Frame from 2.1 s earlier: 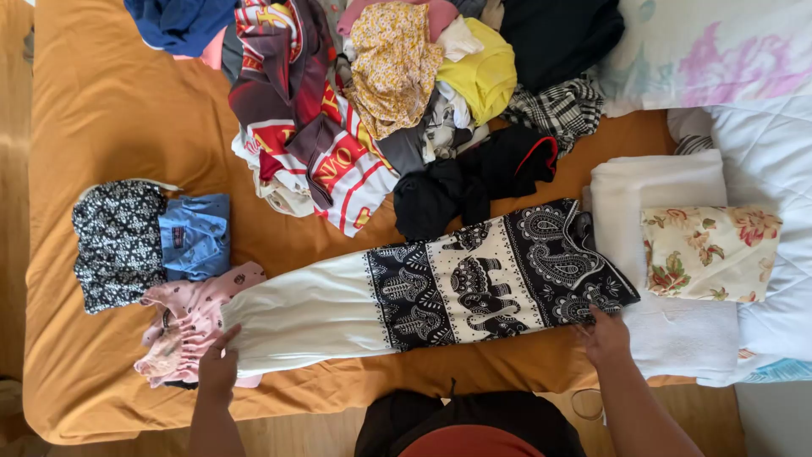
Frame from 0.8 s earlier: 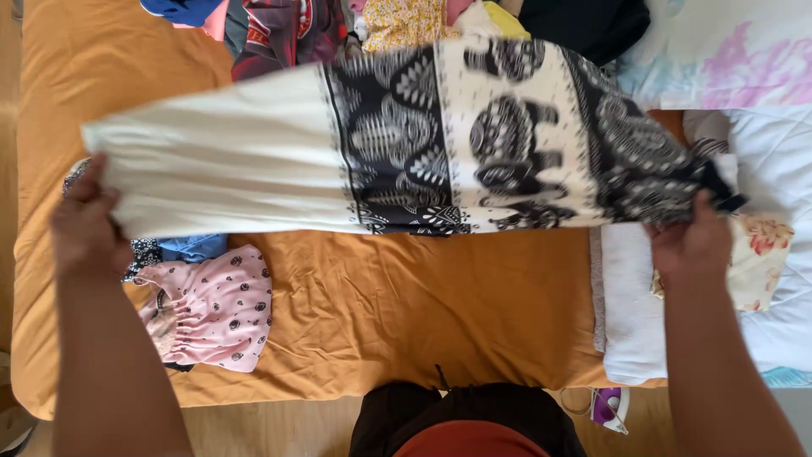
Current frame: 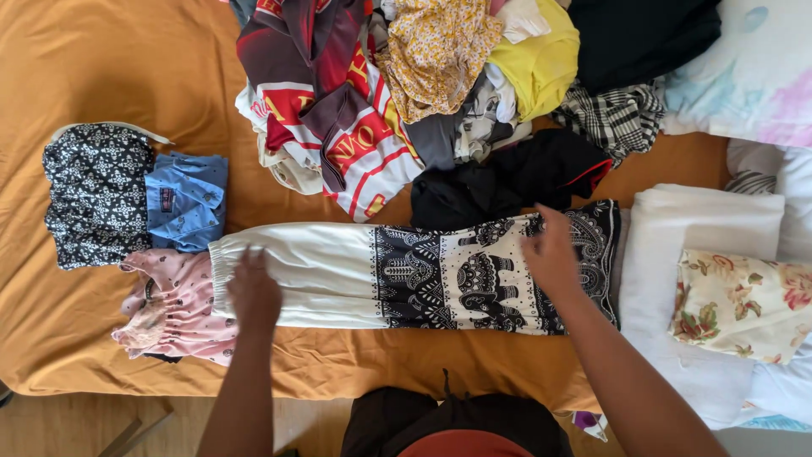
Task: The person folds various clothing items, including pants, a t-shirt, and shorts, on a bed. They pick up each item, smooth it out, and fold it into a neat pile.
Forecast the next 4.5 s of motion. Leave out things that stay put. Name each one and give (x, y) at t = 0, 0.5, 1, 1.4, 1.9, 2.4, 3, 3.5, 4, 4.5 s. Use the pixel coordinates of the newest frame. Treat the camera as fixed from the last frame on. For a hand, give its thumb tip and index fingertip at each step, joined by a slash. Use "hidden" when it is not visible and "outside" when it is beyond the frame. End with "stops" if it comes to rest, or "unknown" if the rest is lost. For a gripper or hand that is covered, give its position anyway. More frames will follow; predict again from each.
white and black elephant-print pants: (412, 277) (417, 284) (407, 280) (412, 270) (399, 277) (374, 285) (377, 281) (382, 285) (365, 275) (366, 281)
small crumpled black garment: (459, 197) (474, 188) (556, 40) stops
left hand: (265, 284)/(261, 253) (426, 254)/(429, 222) (436, 251)/(434, 227) (462, 241)/(458, 220) (516, 281)/(497, 251) (474, 281)/(453, 262) (475, 272)/(448, 240) (493, 288)/(475, 248) (488, 329)/(466, 301) (476, 348)/(451, 311)
right hand: (526, 236)/(539, 205) (510, 167)/(512, 165) (577, 263)/(613, 249) (576, 251)/(621, 216) (552, 278)/(557, 245) (534, 328)/(544, 291) (531, 358)/(517, 339) (521, 283)/(526, 232) (513, 206)/(516, 201) (525, 228)/(541, 215)

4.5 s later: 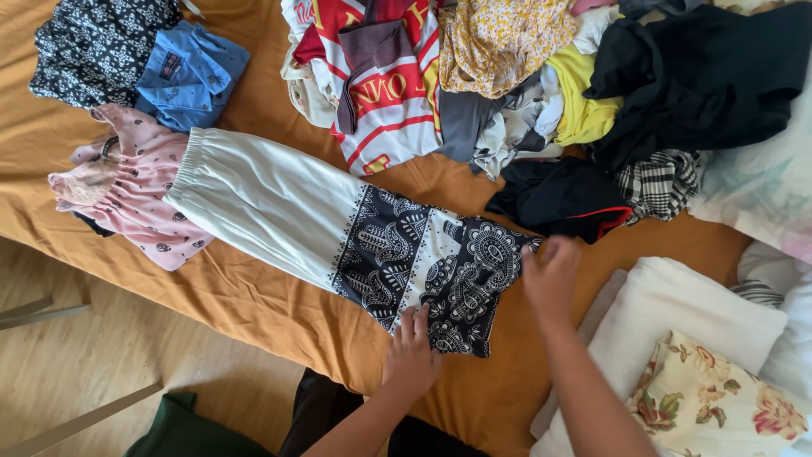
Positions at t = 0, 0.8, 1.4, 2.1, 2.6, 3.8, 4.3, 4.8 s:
white and black elephant-print pants: (349, 237) (363, 244) (362, 245) (359, 242) (364, 234) (438, 277) (429, 269) (414, 257)
left hand: (431, 351)/(421, 305) (502, 276)/(523, 238) (466, 349)/(472, 337) (448, 375)/(451, 342) (424, 335)/(427, 321) (475, 404)/(479, 394) (432, 368)/(449, 355) (416, 313)/(388, 308)
right hand: (527, 251)/(548, 244) (500, 395)/(508, 392) (496, 370)/(497, 352) (508, 267)/(533, 265) (538, 221)/(543, 229) (554, 291)/(561, 279) (518, 235)/(527, 220) (482, 233)/(500, 209)

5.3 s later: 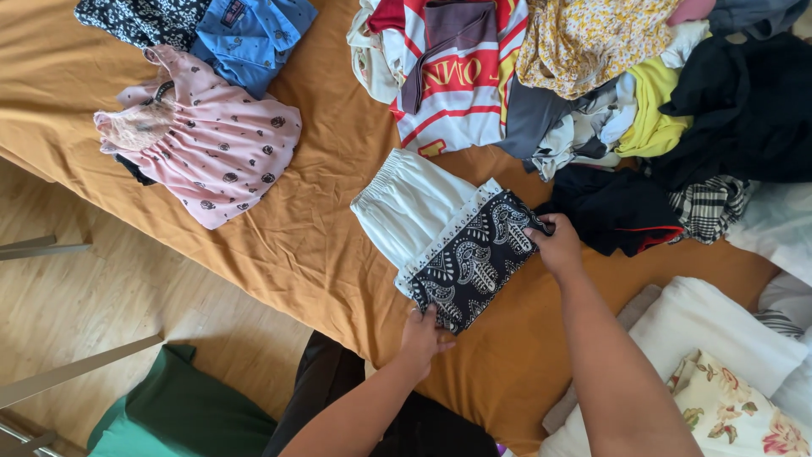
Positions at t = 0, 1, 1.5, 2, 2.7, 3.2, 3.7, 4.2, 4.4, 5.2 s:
white and black elephant-print pants: (450, 241) (451, 246) (465, 249) (448, 269) (400, 265) (375, 223) (367, 195) (330, 183) (327, 179) (305, 125)
left hand: (432, 307)/(434, 312) (424, 252)/(391, 236) (417, 272)/(401, 265) (425, 265)/(415, 261) (388, 244)/(390, 244) (365, 195)/(373, 190) (365, 174)/(366, 171) (328, 175)/(333, 157) (322, 171)/(333, 155) (281, 111)/(286, 105)
right hand: (530, 233)/(541, 220) (461, 226)/(474, 191) (445, 281)/(492, 264) (454, 290)/(463, 279) (420, 308)/(437, 268) (392, 262)/(433, 233) (387, 239)/(404, 185) (349, 236)/(370, 185) (350, 233)/(374, 185) (443, 248)/(450, 228)

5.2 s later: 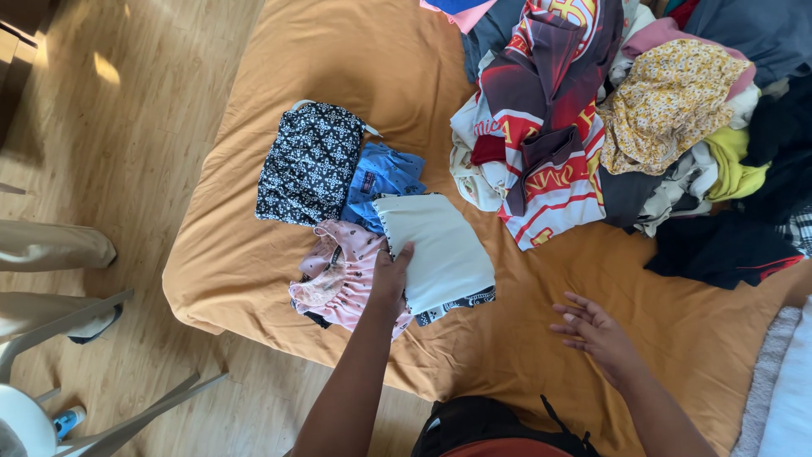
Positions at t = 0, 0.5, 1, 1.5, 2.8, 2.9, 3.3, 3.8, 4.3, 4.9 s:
white and black elephant-print pants: (438, 254) (466, 230) (446, 180) (392, 101) stops
maroon and red lettered t-shirt: (546, 117) (546, 117) (546, 117) (546, 117) (560, 119) (559, 126) (589, 149) (597, 208) (631, 266) (621, 295)
left hand: (408, 246)/(404, 237) (446, 222)/(445, 207) (413, 181)/(404, 171) (360, 148)/(357, 141) (615, 277)/(597, 243) (620, 272)/(587, 226) (619, 279)/(603, 274) (622, 343)/(608, 332) (637, 329)/(615, 314) (678, 381)/(686, 368)
right hand: (572, 317)/(566, 297) (575, 321)/(567, 302) (584, 322)/(576, 302) (592, 323)/(584, 306) (610, 262)/(606, 254) (615, 262)/(613, 255) (619, 307)/(632, 297) (649, 340)/(663, 342) (686, 362)/(674, 331) (626, 368)/(609, 332)

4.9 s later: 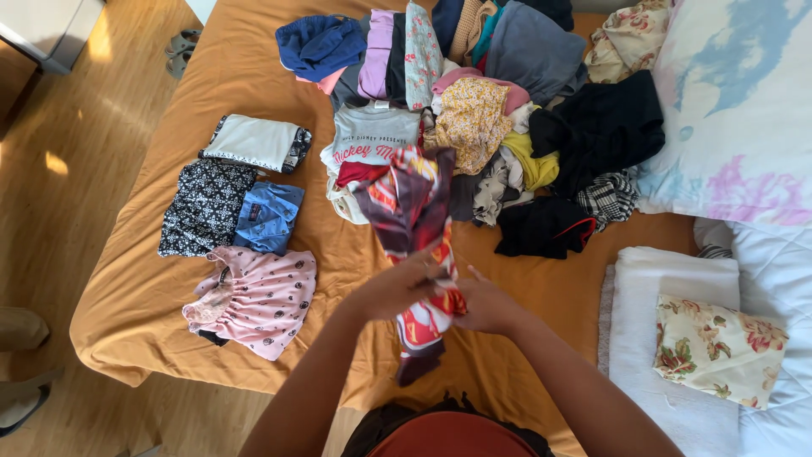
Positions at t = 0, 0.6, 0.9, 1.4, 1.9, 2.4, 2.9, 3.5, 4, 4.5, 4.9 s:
maroon and red lettered t-shirt: (416, 248) (397, 245) (401, 207) (439, 208) (444, 262) (453, 231) (461, 279) (491, 162) (456, 277) (457, 286) (463, 283)
left hand: (439, 290)/(448, 283) (266, 151)/(268, 155) (257, 130)/(255, 139) (255, 129)/(251, 129) (323, 173)/(316, 167) (345, 178)/(334, 164) (280, 211)/(267, 206) (208, 149)/(208, 130) (285, 340)/(295, 317) (279, 356)/(293, 327) (295, 344)/(295, 320)
right hand: (457, 322)/(443, 296) (508, 319)/(505, 300) (543, 252)/(563, 226) (661, 231)/(669, 224) (610, 228)/(561, 243) (594, 225)/(583, 204) (652, 267)/(643, 262) (795, 196)/(786, 182) (599, 345)/(586, 335) (587, 380)/(585, 366) (582, 380)/(589, 363)

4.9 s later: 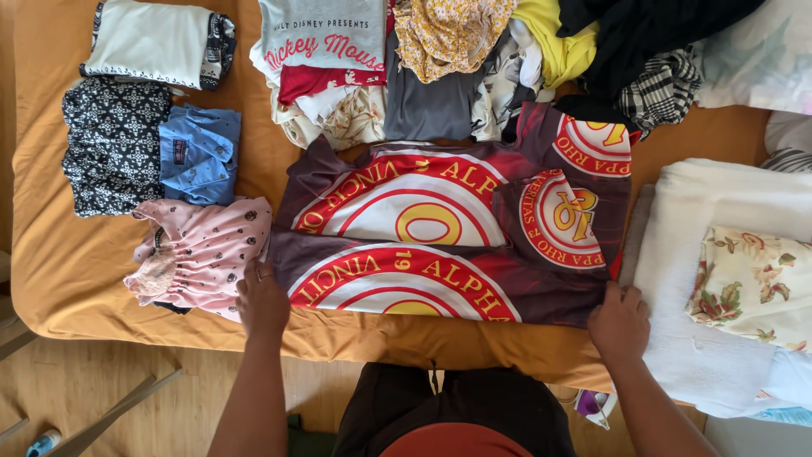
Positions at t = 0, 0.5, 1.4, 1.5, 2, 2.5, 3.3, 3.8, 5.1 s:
maroon and red lettered t-shirt: (450, 235) (453, 245) (448, 243) (446, 243) (442, 242) (457, 244) (450, 272) (442, 277) (441, 281)
left hand: (272, 291)/(268, 263) (486, 231)/(467, 208) (508, 296)/(499, 299) (513, 293)/(500, 289) (502, 282)/(507, 256) (397, 186)/(381, 150) (292, 263)/(291, 256) (289, 294)/(276, 277) (266, 245)/(262, 251)
right hand: (601, 308)/(613, 287) (573, 214)/(591, 199) (588, 294)/(593, 302) (587, 295)/(589, 296) (589, 325)/(586, 278) (613, 173)/(647, 156) (634, 284)/(632, 282) (610, 309)/(623, 293) (611, 258)/(613, 244)

